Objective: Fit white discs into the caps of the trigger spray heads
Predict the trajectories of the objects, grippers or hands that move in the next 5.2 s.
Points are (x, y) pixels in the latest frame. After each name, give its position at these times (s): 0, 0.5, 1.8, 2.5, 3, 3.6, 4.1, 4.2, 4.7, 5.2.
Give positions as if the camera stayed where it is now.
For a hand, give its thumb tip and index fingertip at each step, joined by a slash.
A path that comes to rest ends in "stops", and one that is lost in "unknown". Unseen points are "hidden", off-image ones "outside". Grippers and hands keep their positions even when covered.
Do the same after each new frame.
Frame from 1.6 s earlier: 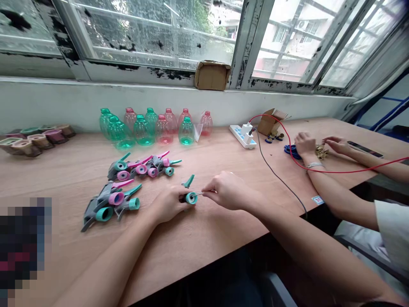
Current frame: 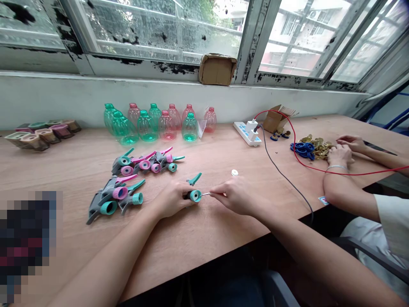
grey and teal trigger spray head: (193, 194) (193, 193) (189, 186) (185, 180) (182, 180) (181, 180) (182, 181) (182, 181) (97, 172) (86, 192)
metal tweezers: (208, 194) (208, 195) (203, 192) (204, 185) (149, 276) (156, 262) (226, 180) (226, 180) (230, 178) (237, 157)
white plastic disc: (197, 196) (197, 196) (194, 188) (168, 256) (149, 260) (164, 253) hidden hidden hidden (233, 173)
left hand: (195, 200)/(193, 203) (197, 199)/(195, 203) (192, 193)/(190, 196) (192, 186)/(190, 187) (189, 185)/(182, 188) (188, 186)/(184, 188) (187, 186)/(183, 190) (188, 188)/(184, 191) (97, 178)/(104, 178) (89, 196)/(101, 183)
right hand: (211, 194)/(218, 202) (210, 195)/(216, 203) (203, 194)/(204, 207) (202, 195)/(199, 191) (157, 270)/(154, 262) (166, 258)/(166, 253) (227, 188)/(226, 187) (229, 189)/(230, 187) (233, 191)/(235, 191) (233, 163)/(235, 164)

